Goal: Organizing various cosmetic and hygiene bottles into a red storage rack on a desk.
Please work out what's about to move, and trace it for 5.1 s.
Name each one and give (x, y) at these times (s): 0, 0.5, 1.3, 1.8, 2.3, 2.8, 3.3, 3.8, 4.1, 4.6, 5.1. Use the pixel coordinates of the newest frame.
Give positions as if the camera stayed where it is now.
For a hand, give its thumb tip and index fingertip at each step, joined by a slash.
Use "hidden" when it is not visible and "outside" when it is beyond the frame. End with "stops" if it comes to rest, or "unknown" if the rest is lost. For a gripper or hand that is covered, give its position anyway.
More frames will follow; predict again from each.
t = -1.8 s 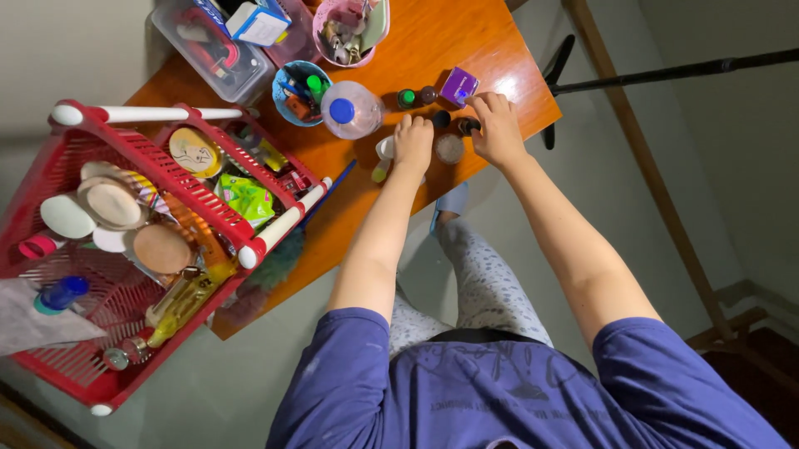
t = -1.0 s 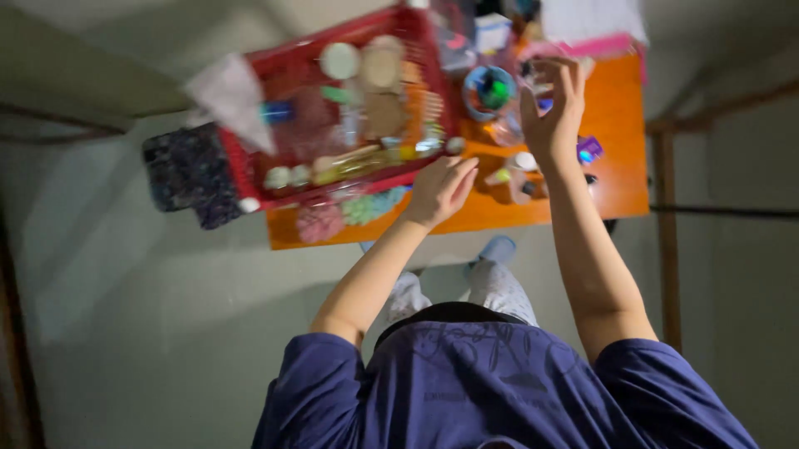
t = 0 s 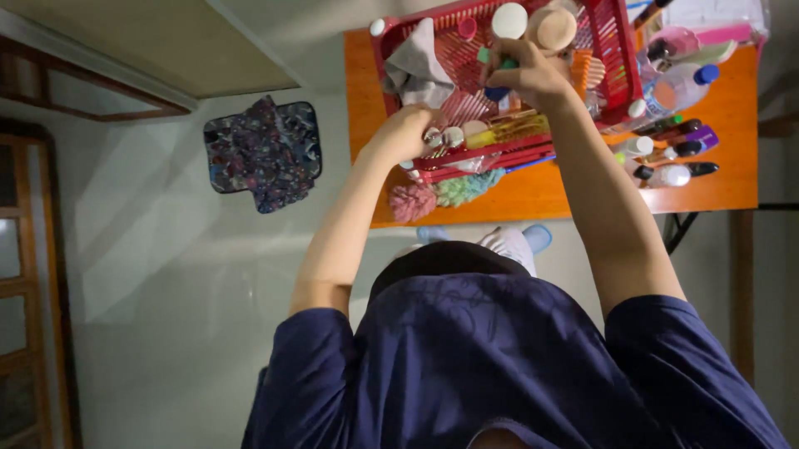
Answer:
blue bottle with green cap: (501, 80) (451, 129) (646, 143) (629, 190) (623, 194) (636, 190) hidden hidden hidden hidden hidden
small red bottle with silver cap: (432, 137) (423, 106) (548, 139) (577, 186) (583, 190) (571, 186) stops
small red bottle with silver cap: (453, 137) (510, 136) (599, 134) (601, 198) (587, 192) stops
yellow spray bottle: (506, 131) (506, 131) (506, 131) (506, 131) (506, 131) (506, 131) (506, 131) (510, 129) (532, 73) (588, 58) (565, 71)
grey cloth: (418, 65) (418, 65) (418, 65) (418, 65) (418, 65) (418, 65) (418, 65) (418, 65) (418, 65) (418, 65) (462, 72)
left hand: (426, 137)/(441, 110) (426, 122)/(425, 100) (570, 160)/(571, 130) (587, 195)/(589, 177) (588, 194)/(600, 175) (588, 200)/(594, 172) (612, 185)/(618, 174) (447, 135)/(456, 118) (438, 128)/(439, 128) (441, 125)/(440, 125) (425, 111)/(430, 100)
right hand: (483, 91)/(487, 77) (457, 140)/(448, 121) (616, 152)/(611, 123) (612, 201)/(624, 187) (610, 202)/(627, 182) (623, 195)/(642, 183) (677, 168)/(695, 154) (517, 136)/(505, 114) (526, 100)/(523, 71) (564, 82)/(576, 74) (551, 98)/(564, 65)

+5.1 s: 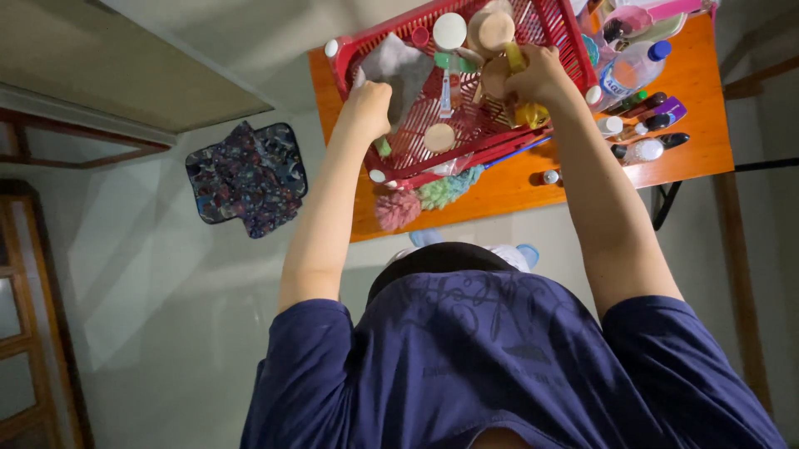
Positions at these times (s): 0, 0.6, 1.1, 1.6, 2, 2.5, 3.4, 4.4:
yellow spray bottle: (516, 60) (520, 58) (527, 51) (482, 74) (475, 78) (474, 80) (509, 62) (727, 67)
round tan compact: (497, 79) (497, 79) (497, 79) (471, 110) (467, 112) (455, 104) (485, 67) (719, 63)
orange comb: (543, 67) (543, 67) (543, 67) (526, 78) (511, 87) (491, 100) (528, 41) outside
rose gold lipstick tube: hidden hidden (467, 90) (459, 88) (455, 91) (452, 79) (478, 24) (716, 41)
grey cloth: (395, 72) (381, 85) stops
left hand: (377, 118)/(381, 107) (425, 105)/(430, 99) (445, 77)/(429, 89) (461, 93)/(436, 77) (458, 93)/(448, 92) (443, 97)/(445, 90) (482, 60)/(472, 40) (734, 47)/(719, 41)
right hand: (506, 90)/(516, 55) (503, 88)/(521, 45) (517, 69)/(532, 51) (476, 100)/(498, 60) (468, 99)/(496, 61) (466, 78)/(463, 68) (513, 46)/(500, 26) (759, 44)/(739, 39)

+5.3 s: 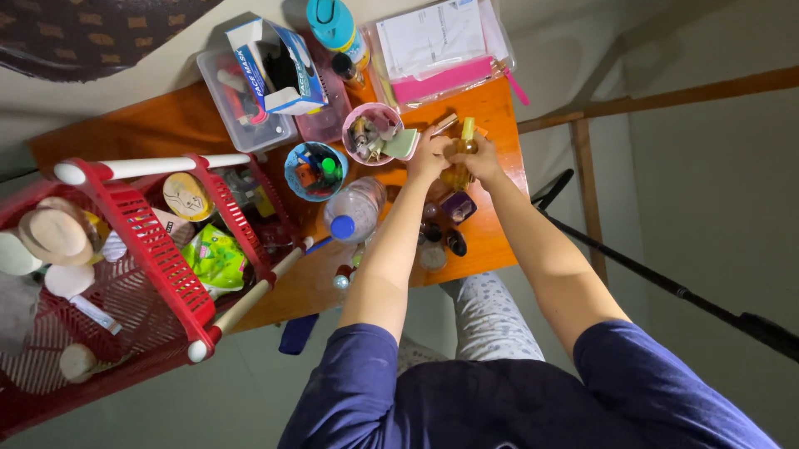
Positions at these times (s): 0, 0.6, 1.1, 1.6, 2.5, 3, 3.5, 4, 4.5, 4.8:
yellow spray bottle: (466, 147) (470, 150) (444, 112) stops
orange comb: (468, 172) (480, 141) (420, 198) hidden hidden hidden hidden hidden hidden hidden
stack of round beige compacts: (56, 233) (56, 233) (56, 233) (56, 233) (0, 211) (47, 218) (42, 187) (22, 175) (37, 186) (56, 216)
jar with pale green lid: (15, 253) (15, 253) (15, 253) (15, 253) outside (13, 218) outside (24, 250) (39, 249) outside
small green tube: (30, 258) (30, 258) (30, 258) (30, 258) (30, 258) outside outside (43, 267) (58, 268) (12, 271)
small foil sachet: (114, 247) (114, 247) (114, 247) (114, 247) hidden hidden (59, 244) hidden hidden hidden
left hand: (450, 160)/(435, 126) (454, 165)/(428, 124) (462, 224)/(459, 204) outside outside (0, 223)/(0, 191) outside (32, 278)/(12, 231) (42, 280)/(39, 239) (7, 274)/outside
right hand: (452, 158)/(457, 136) (458, 169)/(492, 123) (501, 124)/(516, 115) (87, 279)/(70, 251) (20, 258)/outside (66, 252)/(5, 201) (51, 227)/(13, 171) (41, 204)/outside (43, 227)/(21, 175) (67, 255)/(22, 204)

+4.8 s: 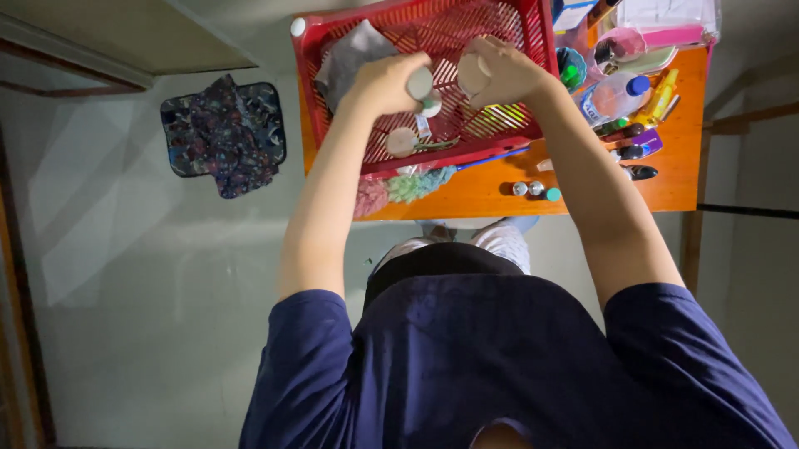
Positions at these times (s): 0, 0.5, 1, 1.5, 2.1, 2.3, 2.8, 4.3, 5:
stack of round beige compacts: (474, 72) (420, 122) (433, 111) (444, 102) (463, 102) (461, 100) (460, 106) (661, 189) (629, 236)
jar with pale green lid: (419, 84) (383, 135) (391, 143) (400, 139) (405, 113) (418, 126) (421, 127) (580, 140) (664, 183)
small green tube: (421, 106) (389, 155) hidden hidden (436, 137) (442, 138) (442, 139) (608, 164) (680, 185)
small white tube: (423, 126) (432, 125) (441, 124) (449, 124) (453, 119) (451, 116) (452, 120) (658, 156) hidden
small beige round jar: (401, 141) (401, 141) hidden hidden (418, 122) (426, 132) (427, 134) (586, 149) hidden
small foil sachet: hidden (429, 68) (439, 54) (438, 45) (468, 47) (469, 44) (476, 52) hidden (673, 212)
left hand: (416, 107)/(427, 63) (373, 163)/(397, 130) (374, 167)/(396, 140) (385, 163)/(398, 131) (396, 140)/(409, 103) (404, 151)/(424, 117) (405, 148)/(427, 122) (556, 157)/(588, 135) (651, 199)/(666, 176)
right hand: (473, 105)/(465, 54) (445, 144)/(401, 113) (457, 133)/(413, 100) (462, 133)/(444, 95) (468, 123)/(456, 97) (468, 119)/(459, 96) (467, 122)/(459, 101) (674, 134)/(669, 136) (645, 205)/(642, 210)

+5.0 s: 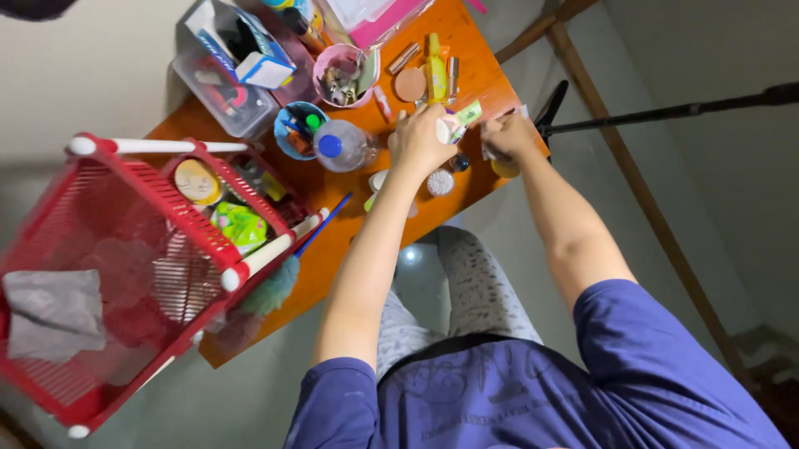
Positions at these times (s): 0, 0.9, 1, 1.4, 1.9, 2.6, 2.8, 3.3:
stack of round beige compacts: (503, 160) (461, 135) (460, 133) (482, 146) (482, 146) (482, 146) (482, 146) hidden
jar with pale green lid: (447, 130) (447, 83) (454, 78) hidden hidden (433, 106) (433, 106) hidden
small green tube: (467, 116) (456, 71) (465, 65) (486, 90) hidden hidden hidden hidden
small pink container: hidden hidden hidden (448, 72) (427, 77) (421, 82) (421, 82) hidden
small foil sachet: (521, 114) (497, 106) (498, 103) hidden hidden hidden hidden hidden
left hand: (451, 149)/(445, 121) (446, 101)/(437, 69) (453, 96)/(446, 64) (468, 95)/(473, 83) (459, 101)/(462, 94) (492, 97)/(477, 85) (482, 111)/(470, 119) (125, 271)/(125, 277)
right hand: (484, 132)/(486, 138) (452, 146)/(460, 115) (453, 145)/(461, 110) (502, 108)/(500, 99) (485, 92)/(479, 79) (509, 73)/(505, 82) (494, 85)/(503, 81) (235, 157)/(227, 145)

